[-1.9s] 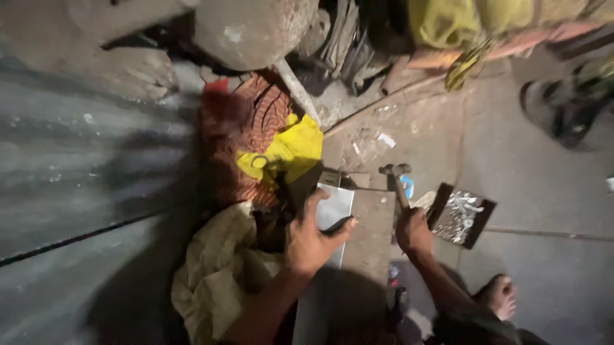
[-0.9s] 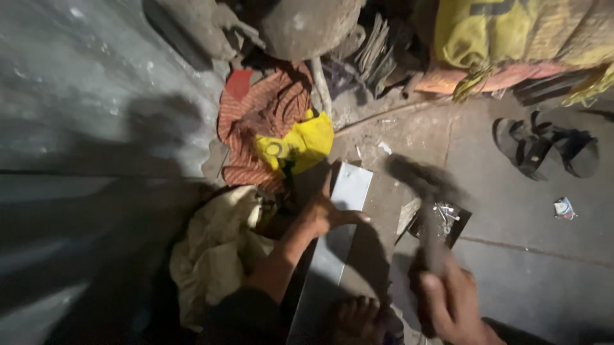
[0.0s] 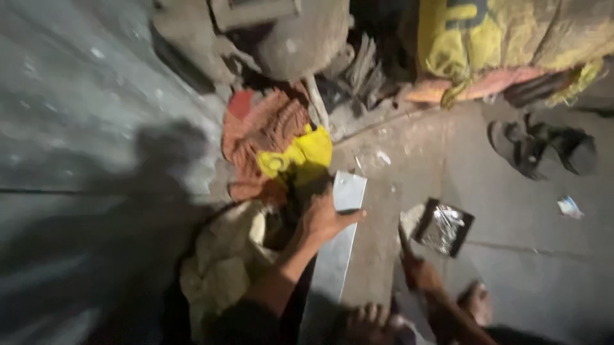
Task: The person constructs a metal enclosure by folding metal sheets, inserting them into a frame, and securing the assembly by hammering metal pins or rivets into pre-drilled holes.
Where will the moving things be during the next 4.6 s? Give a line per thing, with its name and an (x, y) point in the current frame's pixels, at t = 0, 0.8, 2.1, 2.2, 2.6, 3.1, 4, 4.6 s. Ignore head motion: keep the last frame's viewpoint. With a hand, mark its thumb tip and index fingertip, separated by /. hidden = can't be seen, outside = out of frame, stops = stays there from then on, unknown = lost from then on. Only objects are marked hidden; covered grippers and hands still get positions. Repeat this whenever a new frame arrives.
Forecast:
ball-peen hammer: (406, 244) hidden hidden hidden (396, 258) (396, 258) (438, 288) (407, 280)
folded sheet-metal tray: (333, 257) (380, 165) (316, 249) (319, 245) (323, 258) stops
thin metal punch: hidden hidden hidden hidden (397, 234) (410, 230) (361, 204) (318, 182)
left hand: (362, 213)/(330, 178) (301, 175)/(277, 100) (346, 231)/(307, 200) (347, 228)/(310, 196) (350, 208)/(330, 180) (398, 226)/(394, 215) (410, 281)/(407, 285) (332, 188)/(320, 177)
right hand: (393, 253)/(401, 250) (387, 222)/(380, 202) (395, 220)/(404, 223) (394, 213)/(410, 219) (395, 234)/(406, 220) (396, 232)/(418, 217) (456, 308)/(415, 274) (403, 312)/(400, 281)

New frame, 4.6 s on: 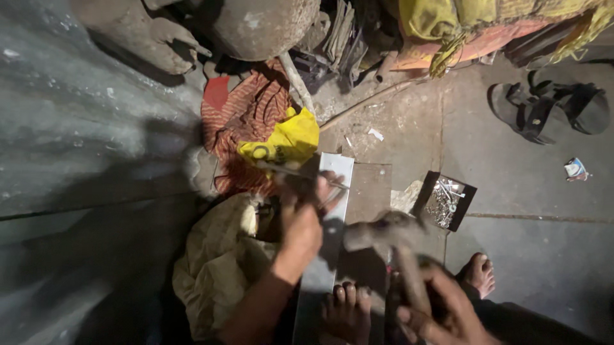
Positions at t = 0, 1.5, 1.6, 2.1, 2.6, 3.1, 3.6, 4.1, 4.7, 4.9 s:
ball-peen hammer: (408, 268) (532, 242) (465, 247) (488, 237) (386, 205) (383, 216) (463, 192) (392, 183) (396, 192) (396, 192)
folded sheet-metal tray: (322, 244) (322, 244) (322, 244) (322, 244) (322, 244) (322, 244) (322, 244) (292, 242) (276, 254) (281, 256)
thin metal punch: (302, 175) (336, 160) (341, 164) (339, 157) (336, 158) (334, 159) (323, 168) (364, 195) (409, 223) (409, 223)
left hand: (318, 182)/(305, 169) (332, 170)/(331, 165) (330, 171)/(332, 166) (323, 178)/(334, 162) (327, 170)/(335, 166) (330, 169)/(334, 163) (344, 185)/(341, 169) (342, 193)/(308, 151) (334, 209)/(298, 167) (336, 207)/(302, 166)
right hand: (402, 310)/(398, 275) (456, 297)/(458, 256) (448, 282)/(451, 251) (427, 277)/(421, 266) (416, 267)/(430, 267) (401, 264)/(419, 262) (416, 253)/(438, 205) (383, 195)/(402, 179) (443, 197)/(449, 190) (443, 193)/(445, 189)

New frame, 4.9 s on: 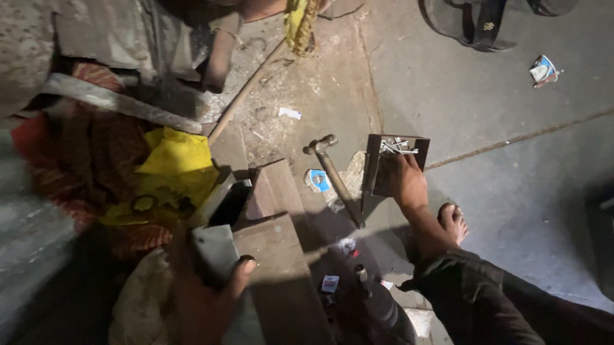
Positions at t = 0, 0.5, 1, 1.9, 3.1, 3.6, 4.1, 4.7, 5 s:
folded sheet-metal tray: (232, 292) (241, 305) (239, 309) outside (258, 328) (256, 329) (255, 330) (251, 333) (254, 341)
left hand: (248, 264)/(185, 224) (253, 254)/(187, 220) (246, 250)/(179, 209) (260, 315)/(173, 267) (260, 310)/(173, 266) (259, 305)/(175, 263) (258, 310)/(174, 265) (253, 309)/(174, 261) (261, 304)/(195, 278)
right hand: (388, 159)/(390, 152) (404, 174)/(414, 176) (418, 185)/(415, 176) (248, 238)/(235, 224) (253, 239)/(233, 232) (251, 238)/(229, 235) (252, 232)/(231, 231) (247, 239)/(224, 239) (263, 253)/(238, 252)

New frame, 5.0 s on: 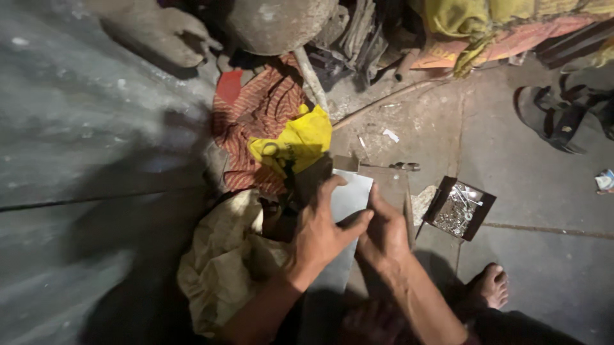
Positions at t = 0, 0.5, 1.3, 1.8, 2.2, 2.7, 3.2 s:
ball-peen hammer: (408, 196) (406, 197) (396, 222) (467, 250) (514, 308) (403, 229) (398, 266)
folded sheet-metal tray: (333, 259) (340, 238) (332, 258) (332, 261) (330, 260) (326, 263) (248, 137)
left hand: (370, 213)/(338, 170) (363, 200)/(339, 171) (363, 214)/(320, 174) (368, 218)/(323, 174) (365, 218)/(326, 171) (357, 213)/(334, 167) (374, 299)/(369, 296)
right hand: (375, 187)/(350, 185) (405, 199)/(412, 193) (412, 266)/(422, 266) (436, 285)/(436, 260) (411, 258)/(415, 252) (394, 243)/(404, 241) (423, 238)/(427, 214)

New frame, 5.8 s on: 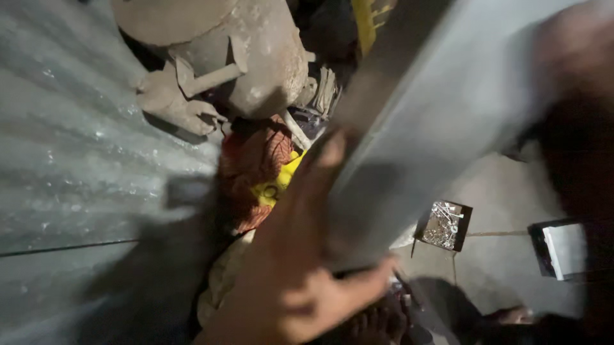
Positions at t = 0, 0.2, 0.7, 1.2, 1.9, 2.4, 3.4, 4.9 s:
ball-peen hammer: (406, 270) (406, 270) (406, 270) (406, 270) (406, 270) (406, 270) (458, 232) (419, 215)
folded sheet-metal tray: (432, 134) (329, 200) (341, 245) (341, 245) (343, 258) stops
thin metal punch: (413, 245) (413, 245) hidden hidden hidden (417, 218) (302, 184) (349, 186)
left hand: (403, 263)/(339, 150) (341, 266)/(300, 218) (360, 277)/(323, 247) (358, 274)/(320, 247) (364, 250)/(345, 227) (417, 242)/(409, 227) (323, 186)/(318, 182) (348, 194)/(347, 185)

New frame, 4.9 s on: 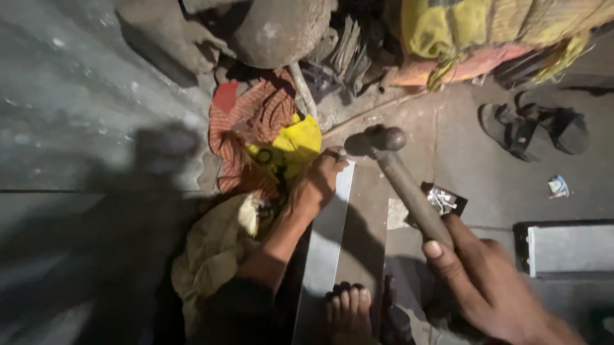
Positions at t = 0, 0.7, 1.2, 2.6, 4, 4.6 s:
ball-peen hammer: (413, 196) (399, 183) (391, 191) (393, 204) stops
folded sheet-metal tray: (324, 244) (324, 244) (324, 244) (305, 226) (321, 229) (306, 232)
thin metal punch: (341, 155) (341, 152) hidden (406, 217) stops
left hand: (340, 163)/(340, 153) (341, 161)/(345, 155) (337, 165)/(344, 159) (339, 191)/(314, 155) (352, 178)/(325, 146) (335, 181)/(320, 162)
right hand: (446, 257)/(450, 254) (422, 229)/(428, 228) (429, 235)/(433, 229) (437, 210)/(437, 204) (444, 198)/(440, 188) (454, 217)/(452, 219)

